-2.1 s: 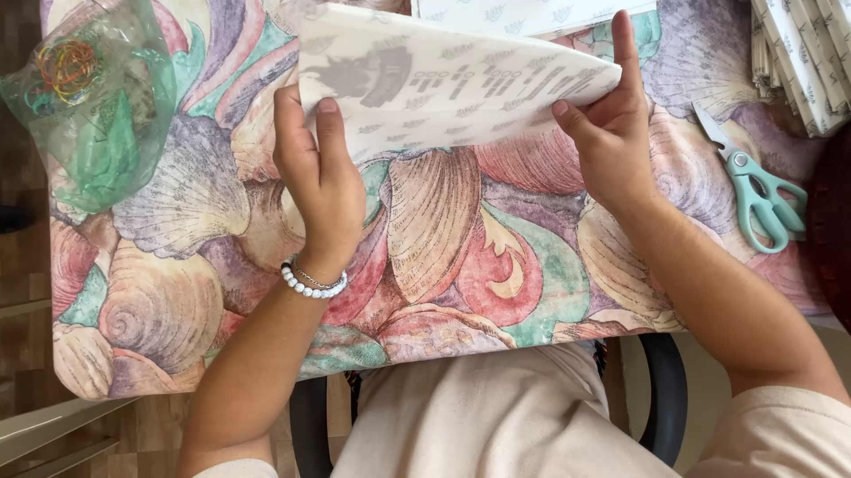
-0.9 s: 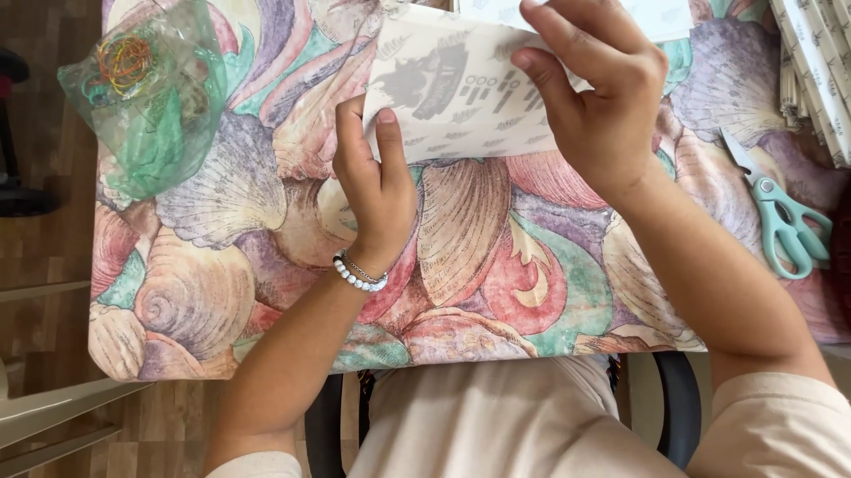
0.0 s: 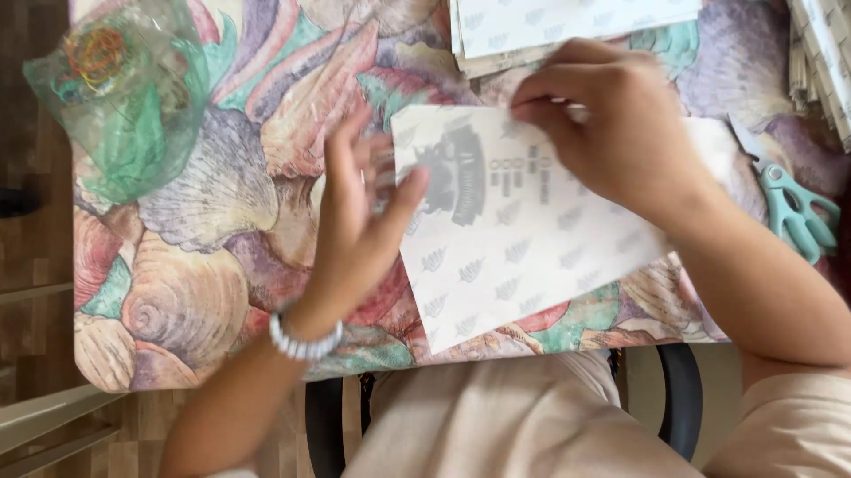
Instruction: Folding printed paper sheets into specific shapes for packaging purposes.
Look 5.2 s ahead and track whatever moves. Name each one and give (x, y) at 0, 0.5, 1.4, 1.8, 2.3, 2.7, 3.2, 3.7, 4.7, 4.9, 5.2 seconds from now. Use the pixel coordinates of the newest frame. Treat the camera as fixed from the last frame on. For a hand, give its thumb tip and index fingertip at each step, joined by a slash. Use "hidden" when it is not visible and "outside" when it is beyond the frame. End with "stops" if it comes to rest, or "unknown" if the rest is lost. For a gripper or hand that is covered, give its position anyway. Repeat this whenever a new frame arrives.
white leaf-printed paper sheet: (525, 206) (510, 209) (507, 211) (507, 212) (503, 216) (500, 214) (499, 214) (506, 215) (517, 207) stops
left hand: (423, 174)/(369, 105) (425, 135)/(430, 139) (411, 131)/(415, 140) (413, 136)/(416, 141) (408, 142)/(417, 147) (422, 139)/(398, 156) (397, 159)/(394, 150) (437, 163)/(477, 139) (447, 174)/(468, 137) (451, 176)/(469, 138) (455, 175)/(469, 136)
right hand: (519, 100)/(511, 108) (485, 124)/(473, 131) (479, 124)/(480, 132) (516, 131)/(504, 139) (532, 136)/(478, 131) (518, 141)/(478, 135) (521, 137)/(464, 133) (504, 147)/(487, 145) (600, 112)/(579, 124) (602, 119)/(584, 121) (606, 124)/(590, 130)

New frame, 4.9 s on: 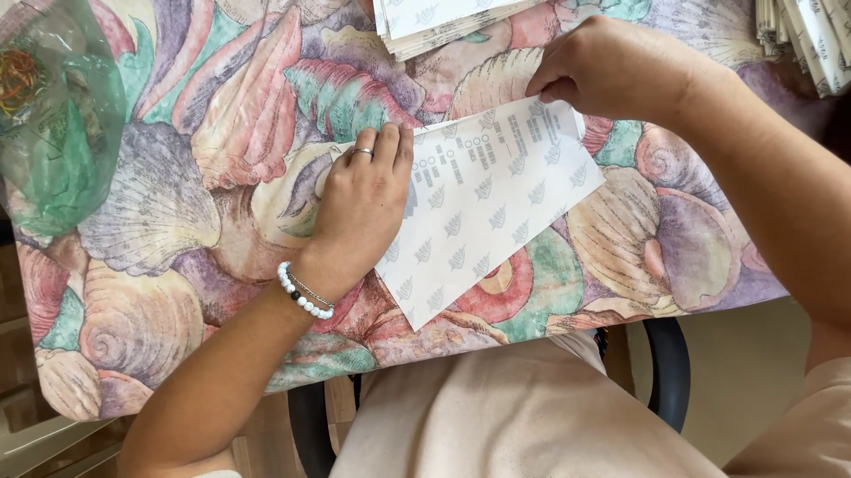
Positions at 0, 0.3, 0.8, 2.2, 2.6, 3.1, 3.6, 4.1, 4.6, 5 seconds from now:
left hand: (392, 170)/(404, 129) (395, 168)/(404, 127) (402, 173)/(413, 124) (392, 170)/(424, 127) (429, 159)/(432, 150) (440, 169)/(457, 120) (455, 163)/(467, 112) (455, 166)/(472, 109) (447, 163)/(459, 121) (454, 169)/(472, 112)
right hand: (544, 92)/(527, 96) (548, 97)/(533, 105) (540, 97)/(535, 106) (552, 119)/(515, 109) (546, 119)/(525, 114) (514, 109)/(496, 109) (522, 109)/(519, 102) (534, 108)/(531, 112) (534, 111)/(542, 123) (543, 116)/(531, 105)

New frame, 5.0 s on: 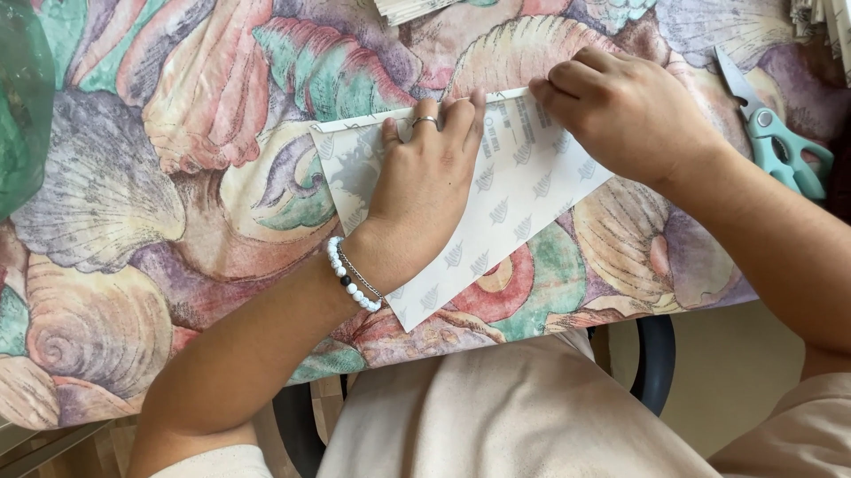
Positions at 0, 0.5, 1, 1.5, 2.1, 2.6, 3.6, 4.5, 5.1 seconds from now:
white leaf-printed paper sheet: (473, 183) (479, 182) (480, 181) (482, 184) (451, 192) (461, 186) (479, 190) (480, 201) (474, 201)
left hand: (454, 155)/(477, 91) (457, 153)/(486, 94) (457, 143)/(485, 96) (447, 150)/(482, 96) (341, 163)/(358, 116) (354, 168)/(367, 116) (488, 125)/(484, 109) (486, 118)/(489, 123) (494, 116)/(518, 83)
right hand: (555, 98)/(542, 84) (549, 94)/(570, 112) (559, 93)/(516, 85) (605, 53)/(598, 70) (533, 126)/(460, 96) (613, 110)/(571, 78) (556, 96)/(534, 70) (582, 72)/(560, 73) (588, 79)/(563, 77)

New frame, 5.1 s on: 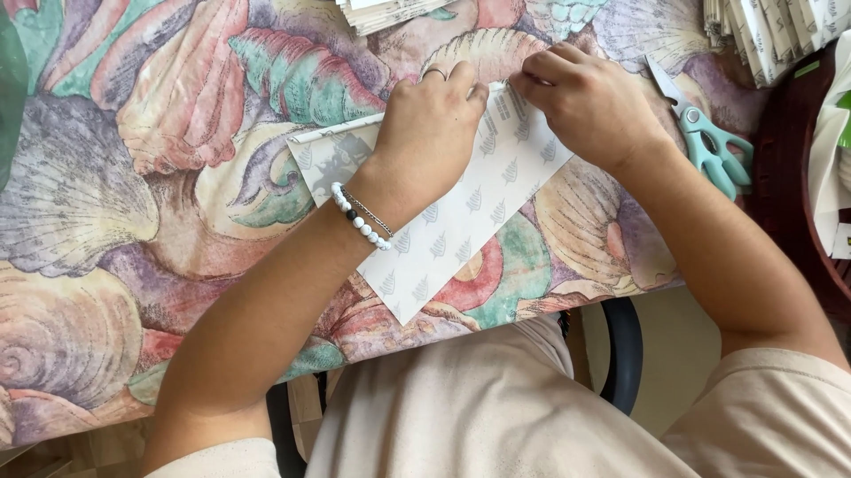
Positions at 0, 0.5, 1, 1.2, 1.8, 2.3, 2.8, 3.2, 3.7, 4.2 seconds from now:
white leaf-printed paper sheet: (445, 199) (449, 200) (444, 195) (439, 185) (446, 180) (544, 101) (507, 86) (546, 110) (504, 183) (515, 168)
left hand: (460, 118)/(480, 89) (461, 116)/(472, 97) (470, 101)/(464, 110) (439, 114)/(455, 79) (435, 107)/(464, 111) (447, 106)/(436, 87) (423, 122)/(399, 50) (443, 198)/(355, 72) (389, 161)/(388, 113) (376, 161)/(378, 143)
right hand: (542, 84)/(520, 82) (552, 81)/(522, 87) (559, 87)/(522, 82) (626, 81)/(600, 40) (605, 151)/(634, 87) (584, 100)/outside (536, 119)/outside (615, 115)/outside (481, 136)/(410, 108) (526, 103)/(483, 73)

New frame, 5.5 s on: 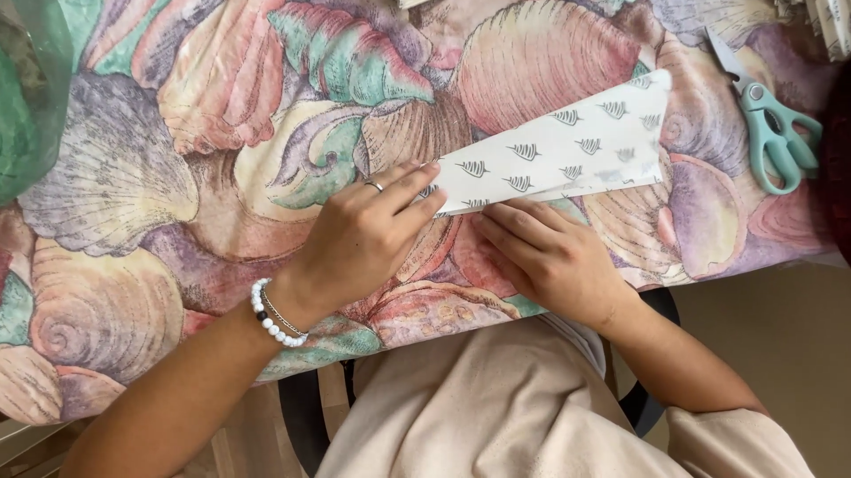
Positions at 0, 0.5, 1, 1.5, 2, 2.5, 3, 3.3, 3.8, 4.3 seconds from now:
left hand: (423, 212)/(445, 197) (428, 214)/(429, 213) (410, 204)/(426, 211) (421, 210)/(417, 211) (426, 217)/(421, 207) (424, 215)/(413, 212) (394, 216)/(456, 193) (394, 228)/(458, 197) (411, 220)/(455, 197) (434, 212)/(452, 196)
right hand: (484, 242)/(475, 221) (492, 206)/(489, 205) (538, 198)/(520, 196) (596, 187)/(585, 187) (593, 192)/(596, 186) (626, 185)/(615, 182) (616, 183)/(615, 186) (615, 185)/(597, 186) (609, 184)/(602, 185) (617, 180)/(609, 186)

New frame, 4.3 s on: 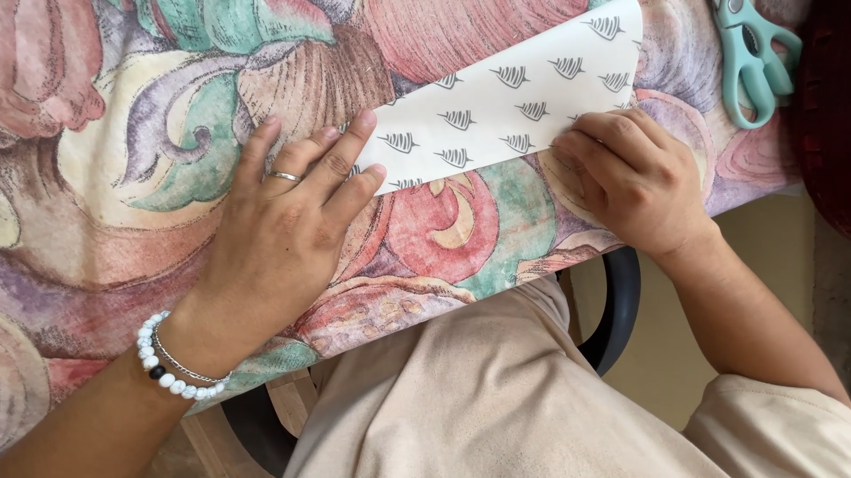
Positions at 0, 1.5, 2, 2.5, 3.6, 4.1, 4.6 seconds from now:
left hand: (356, 195)/(378, 172) (329, 203)/(376, 175) (345, 203)/(414, 196) (394, 185)/(399, 195) (370, 197)/(461, 163) (373, 191)/(455, 171) (367, 204)/(458, 172)
right hand: (576, 132)/(566, 140) (567, 37)/(573, 7) (533, 159)/(523, 156) (607, 126)/(581, 134) (620, 7)/outside (555, 143)/(552, 144) (598, 154)/(579, 141)

